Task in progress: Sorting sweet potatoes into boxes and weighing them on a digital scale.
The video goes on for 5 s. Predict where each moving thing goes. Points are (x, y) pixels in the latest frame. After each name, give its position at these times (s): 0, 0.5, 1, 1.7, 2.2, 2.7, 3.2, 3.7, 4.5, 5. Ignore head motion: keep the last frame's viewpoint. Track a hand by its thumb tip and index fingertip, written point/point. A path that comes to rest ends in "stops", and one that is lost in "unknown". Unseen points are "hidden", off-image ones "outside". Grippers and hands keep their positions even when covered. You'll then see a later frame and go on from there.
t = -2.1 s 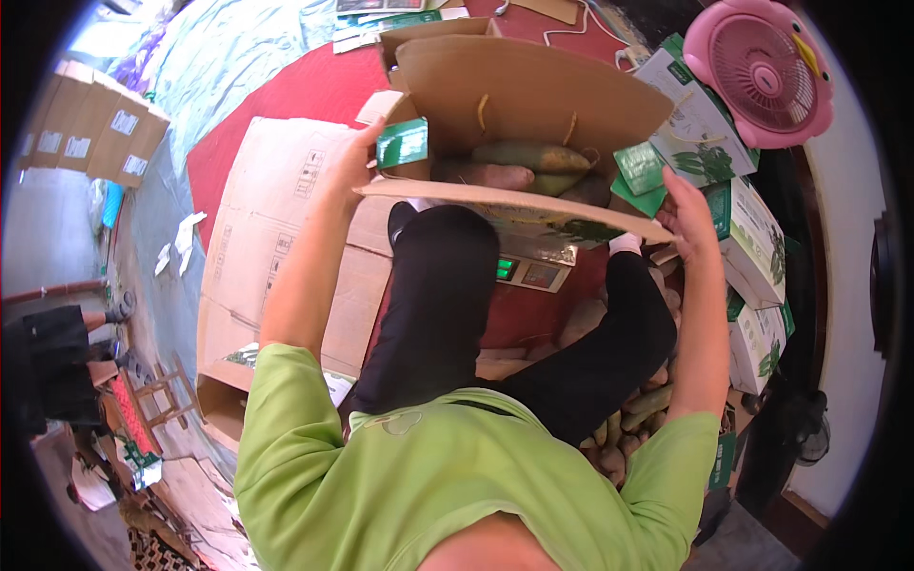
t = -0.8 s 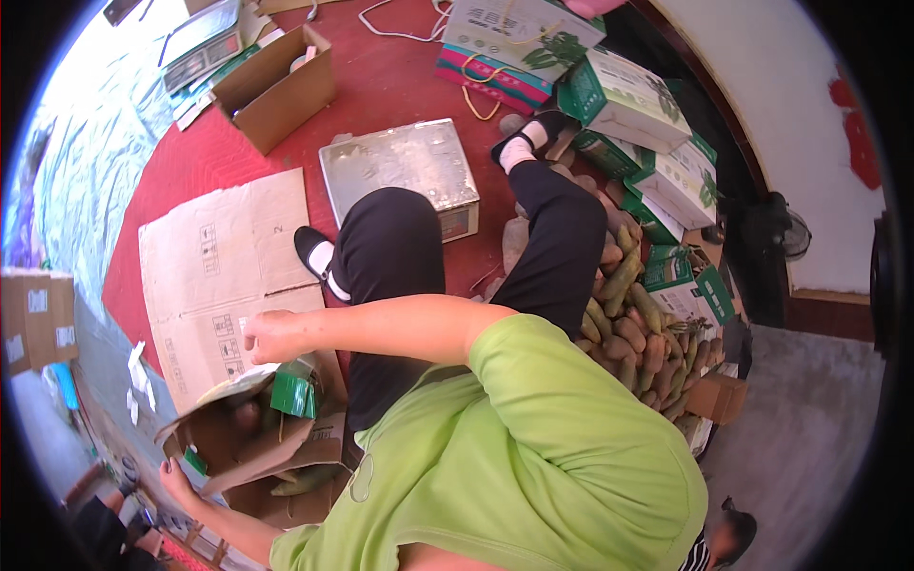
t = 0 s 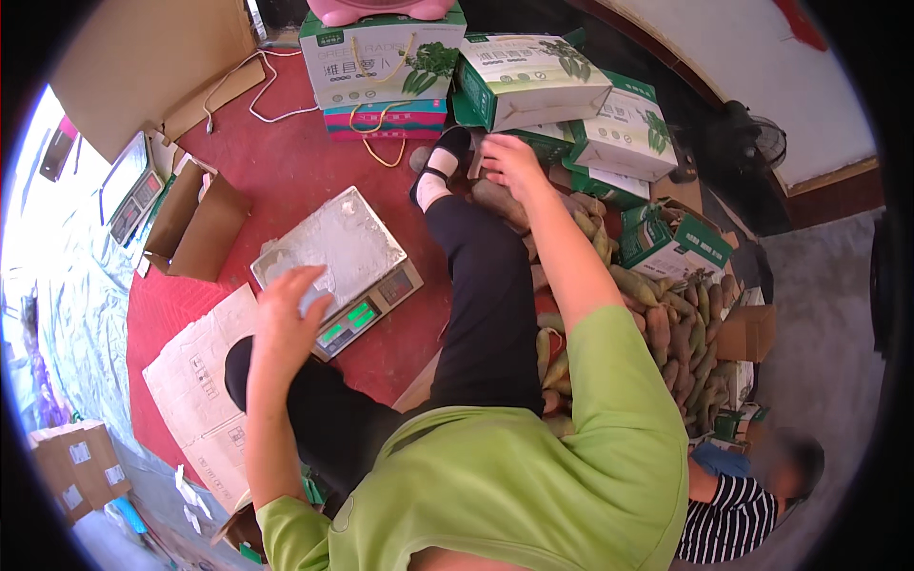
green and white radish gift box: (531, 81) (531, 81) (529, 78) (549, 93) (586, 128) (416, 96) (267, 219) (302, 225) (325, 230) (325, 237)
left hand: (326, 299)/(321, 270) (322, 326)/(316, 304) (324, 319)/(317, 294) (324, 320)/(317, 296) (325, 304)/(317, 278) (202, 296)/(219, 257) (225, 275)/(229, 259) (269, 278)/(280, 257) (240, 297)/(239, 285) (251, 310)/(257, 286)
right hand: (483, 143)/(484, 138) (501, 98)/(526, 129) (501, 91)/(523, 123) (573, 124)/(572, 131) (632, 231)/(615, 219) (598, 202)/(562, 169) (444, 230)/(431, 199) (530, 200)/(526, 183) (546, 380)/(545, 371) (542, 410)/(541, 399)

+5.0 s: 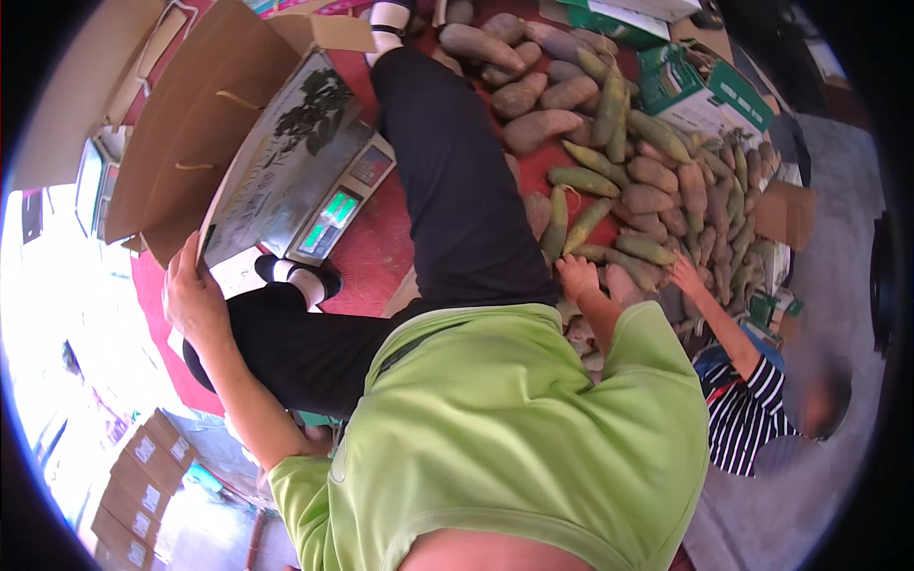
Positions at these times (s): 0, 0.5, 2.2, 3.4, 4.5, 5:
green and white radish gift box: (243, 150) (227, 157) (254, 140) (234, 158) (209, 198) (250, 144)
left hand: (196, 260)/(194, 233) (194, 264)/(195, 239) (197, 258)/(195, 237) (205, 273)/(202, 244) (214, 259)/(214, 248) (198, 269)/(196, 243)
right hand: (565, 280)/(562, 267) (585, 231)/(598, 213) (571, 216)/(573, 213) (536, 208)/(546, 184) (223, 133)/(190, 109) (561, 161)/(564, 153)

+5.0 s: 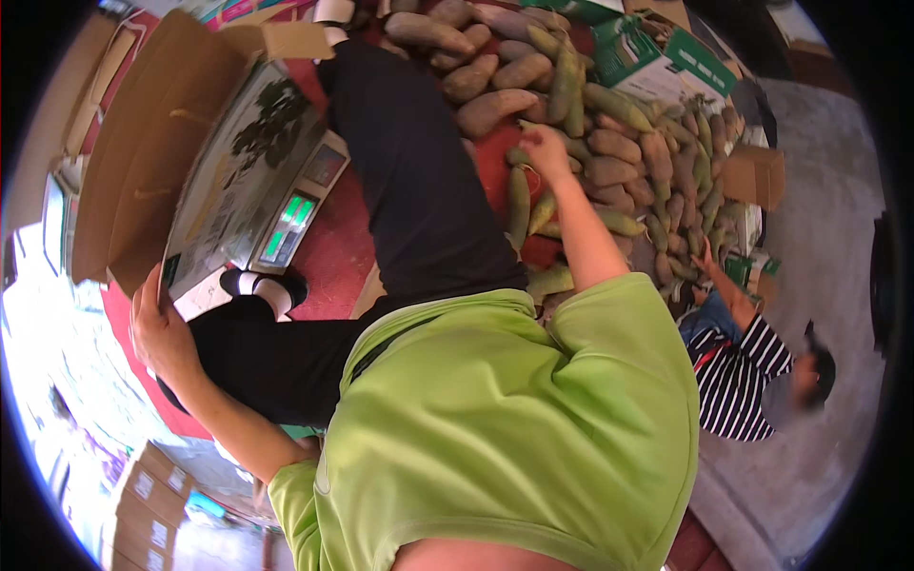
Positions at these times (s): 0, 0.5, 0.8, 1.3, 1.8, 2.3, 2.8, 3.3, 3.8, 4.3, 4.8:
green and white radish gift box: (200, 157) (203, 158) (201, 156) (200, 155) (199, 156) (192, 183) (207, 153) (199, 159) (202, 152) (186, 167) (188, 190)
long green radish with thin root: (518, 204) (518, 204) (512, 192) (501, 176) outside (157, 152) hidden hidden hidden (198, 151) (198, 151)
brown sweet potato: hidden (517, 242) (517, 242) (517, 242) (517, 242) (517, 242) (517, 242) (510, 234) (511, 221) (478, 55) (113, 167)
right hand: (520, 142)/(522, 134) (516, 213)/(530, 203) (502, 212)/(526, 198) (496, 202)/(518, 182) (380, 5)/outside (167, 143)/(157, 134) (492, 103)/(495, 91) (503, 253)/(526, 244) (503, 231)/(514, 226) (488, 73)/(504, 61) (160, 148)/(148, 96)

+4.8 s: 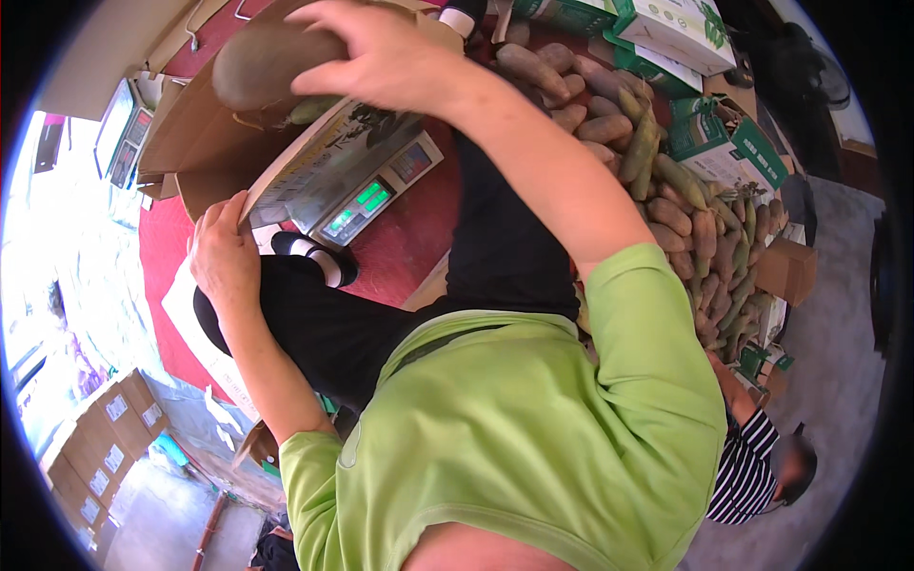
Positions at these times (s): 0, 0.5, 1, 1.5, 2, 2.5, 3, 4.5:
green and white radish gift box: (293, 136) (303, 107) (309, 116) (304, 111) (300, 117) (294, 121) (294, 126) (307, 105)
thick green radish: (601, 311) (601, 311) (601, 311) (572, 284) (580, 285) (562, 83) (290, 106) hidden
left hand: (239, 217)/(241, 193) (229, 212)/(232, 192) (224, 207)/(226, 190) (225, 216)/(230, 192) (235, 224)/(240, 192) (239, 219)/(243, 191) (233, 223)/(240, 192) (228, 211)/(231, 189)
right hand: (306, 79)/(304, 28) (568, 130)/(571, 115) (573, 293)/(580, 281) (572, 317)/(583, 295) (576, 299)/(587, 283) (584, 123)/(601, 86) (349, 47)/outside (592, 245)/(584, 251)

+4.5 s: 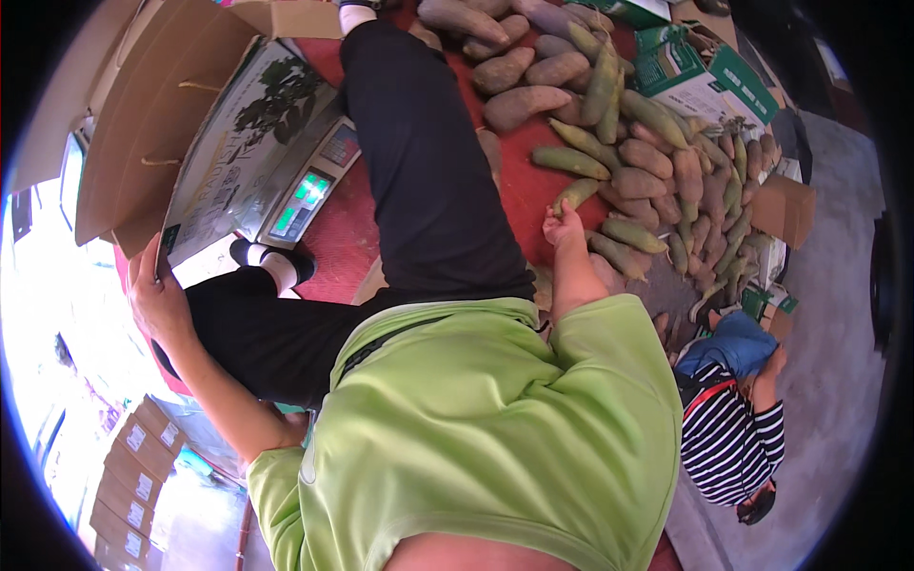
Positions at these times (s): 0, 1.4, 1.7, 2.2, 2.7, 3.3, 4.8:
green and white radish gift box: (207, 128) (187, 156) (191, 160) (213, 138) (208, 133) (188, 175) (168, 204)
slender green radish: (577, 196) (139, 104) hidden hidden hidden hidden hidden
large pinkish sweet potato: (607, 276) (607, 276) (607, 276) (607, 276) (595, 269) (601, 264) (184, 170)
right hand: (564, 197)/(557, 203) outside (228, 16)/outside (593, 200)/(602, 185) (591, 270)/(601, 253) (605, 244)/(626, 230) (158, 46)/(154, 23)

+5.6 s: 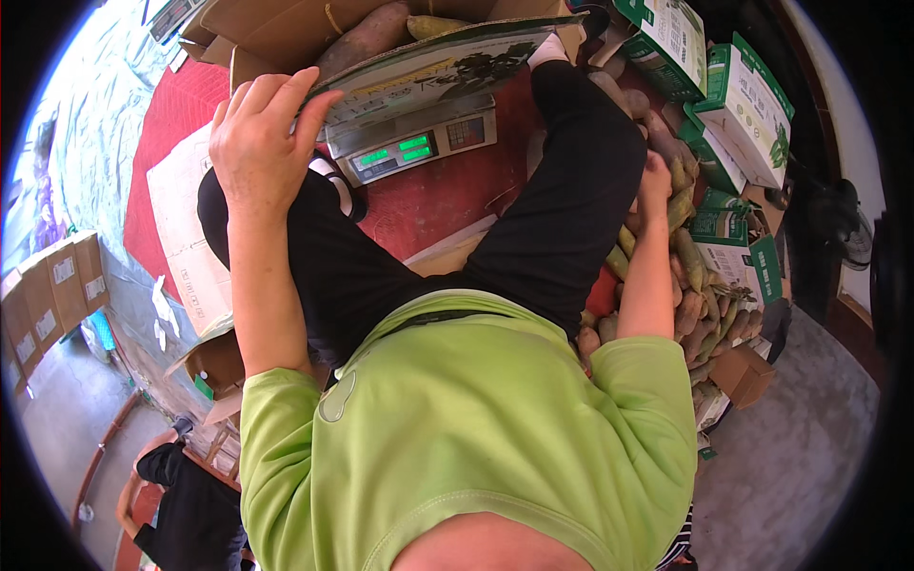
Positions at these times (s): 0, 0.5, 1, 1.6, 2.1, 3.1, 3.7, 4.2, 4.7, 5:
green and white radish gift box: (407, 64) (400, 39) (385, 26) (372, 24) (383, 28) (198, 158) (218, 258) (187, 288) stops
left hand: (335, 95)/(311, 76) (260, 70)/(260, 63) (238, 93)/(239, 75) (257, 90)/(229, 95) (288, 82)/(273, 99) (176, 226)/(183, 235) (179, 332)/(180, 333) (233, 258)/(237, 255) (264, 250)/(258, 253) (252, 271)/(255, 267)
right hand: (632, 153)/(633, 147) (637, 147)/(636, 140) outside (562, 9)/(568, 8) outside/(577, 13) (308, 15)/(330, 4) (235, 162)/(247, 152) (474, 55)/(475, 56) (514, 61)/(512, 61) (535, 63)/(533, 62)

